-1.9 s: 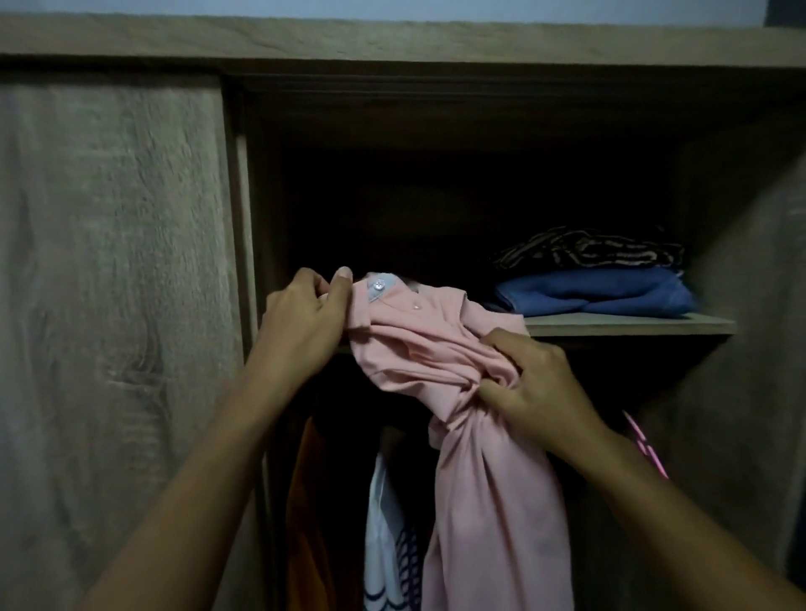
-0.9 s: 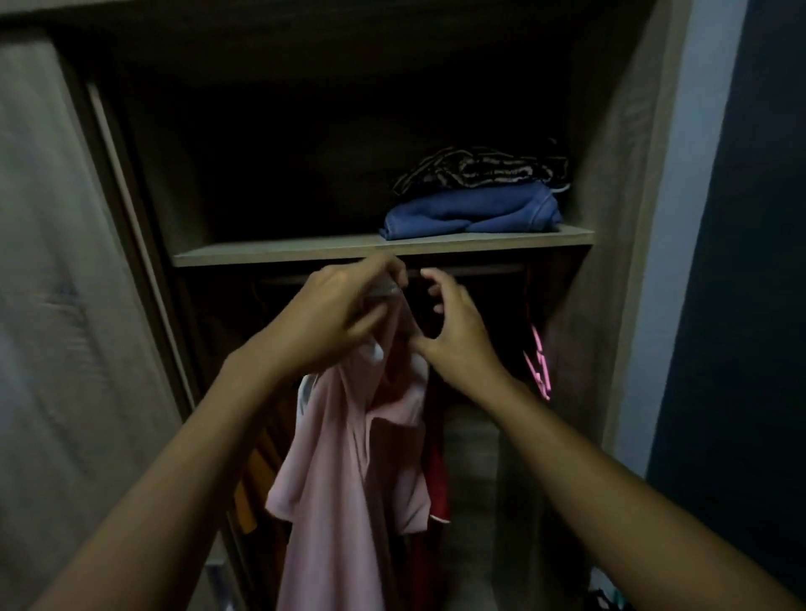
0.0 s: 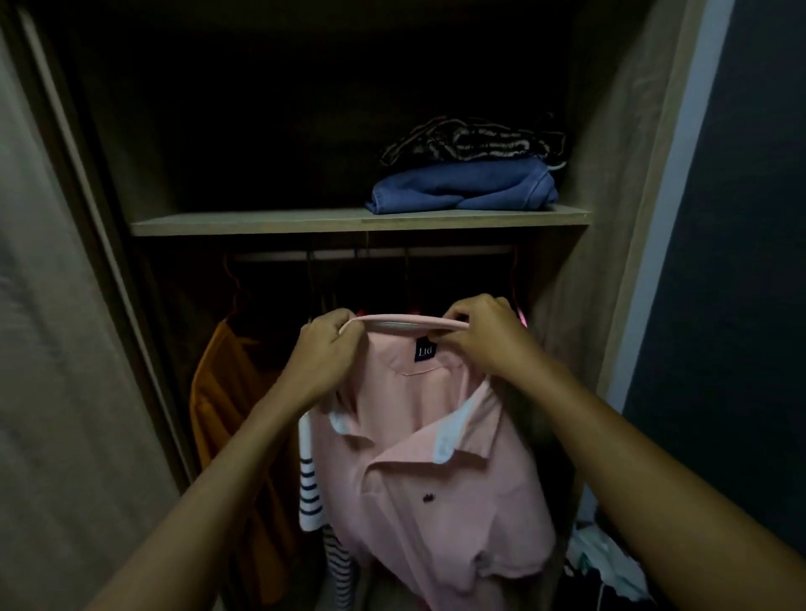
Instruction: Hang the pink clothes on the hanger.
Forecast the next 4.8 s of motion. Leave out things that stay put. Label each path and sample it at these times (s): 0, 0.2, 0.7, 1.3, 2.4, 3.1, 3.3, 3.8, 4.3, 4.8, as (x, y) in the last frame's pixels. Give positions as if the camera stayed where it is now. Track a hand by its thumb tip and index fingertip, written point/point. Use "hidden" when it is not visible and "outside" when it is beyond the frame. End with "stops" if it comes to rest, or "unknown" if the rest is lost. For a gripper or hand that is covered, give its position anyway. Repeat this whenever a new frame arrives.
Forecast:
pink polo shirt: (426, 472) (409, 458) (392, 422) (394, 430) (348, 547) outside outside outside outside outside
pink plastic hanger: (521, 315) (519, 316) (512, 319) (501, 320) (506, 449) (235, 268) (248, 288) (367, 440) (331, 466) (257, 471)
left hand: (355, 320)/(364, 339) (375, 293)/(384, 313) (392, 278)/(398, 295) (386, 285)/(388, 300) (337, 311)/(339, 337) (271, 267)/(298, 294) (192, 305)/(223, 294) (144, 377)/(102, 375) (200, 388)/(155, 419) (190, 447)/(140, 443)
right hand: (431, 337)/(440, 331) (450, 292)/(447, 332) (494, 341)/(525, 323) (487, 322)/(491, 316) (491, 454)/(493, 464) (306, 295)/(268, 325) (309, 311)/(299, 337) (386, 460)/(425, 465) (348, 300)/(360, 313) (267, 295)/(273, 311)

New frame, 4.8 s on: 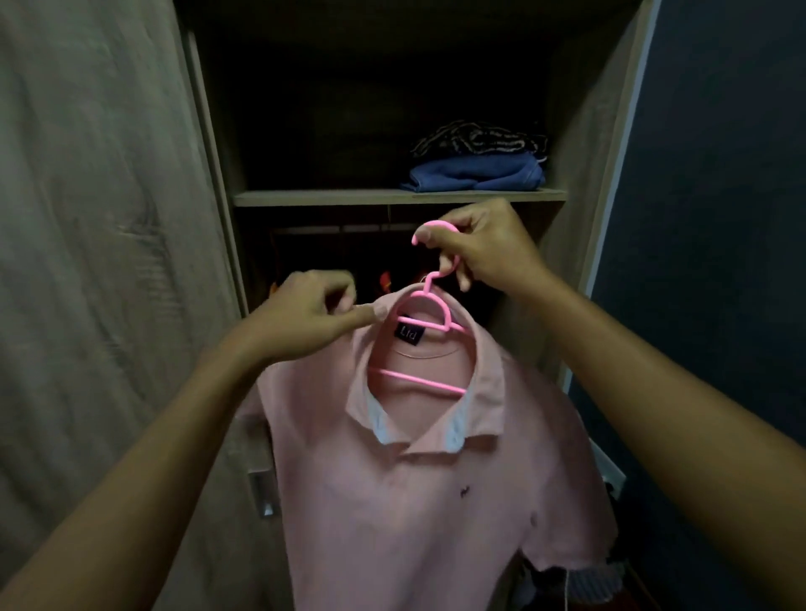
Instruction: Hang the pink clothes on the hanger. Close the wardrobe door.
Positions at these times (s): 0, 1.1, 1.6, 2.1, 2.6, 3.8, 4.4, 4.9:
pink polo shirt: (422, 479) (513, 465) (562, 405) (515, 368) (474, 342) (464, 358) stops
pink plastic hanger: (426, 322) (461, 317) (509, 297) (483, 260) (478, 231) (473, 237) hidden hidden
wooden sliding wardrobe door: (113, 290) (113, 290) (113, 290) (113, 290) (113, 290) (113, 290) (119, 328) (116, 352)
left hand: (384, 314)/(347, 317) (421, 332)/(409, 348) (454, 291)/(431, 302) (424, 325)/(414, 323) (429, 341)/(421, 319) (378, 284)/(372, 284) (206, 347)/(189, 321) (211, 362)/(190, 336)
right hand: (421, 229)/(417, 240) (511, 314)/(542, 328) (544, 289)/(562, 294) (505, 277)/(508, 280) (482, 269)/(479, 278) (411, 277)/(414, 273) (253, 466)/(271, 482) (259, 477)/(270, 496)

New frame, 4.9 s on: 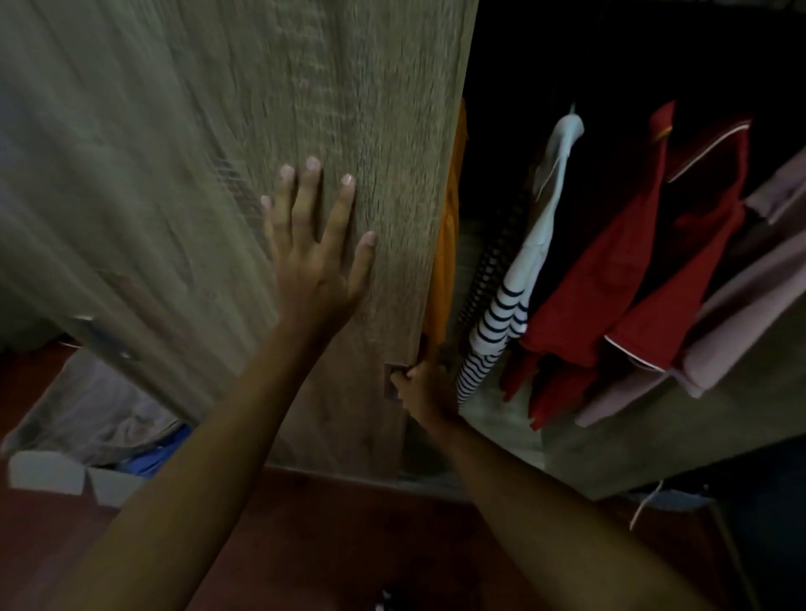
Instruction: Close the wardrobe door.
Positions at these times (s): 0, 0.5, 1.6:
wooden sliding wardrobe door: (246, 220) (351, 219) (669, 252)
left hand: (366, 226)/(339, 176) (466, 239)/(444, 184) outside
right hand: (393, 369)/(403, 392) (471, 385)/(475, 405) (741, 425)/(731, 445)

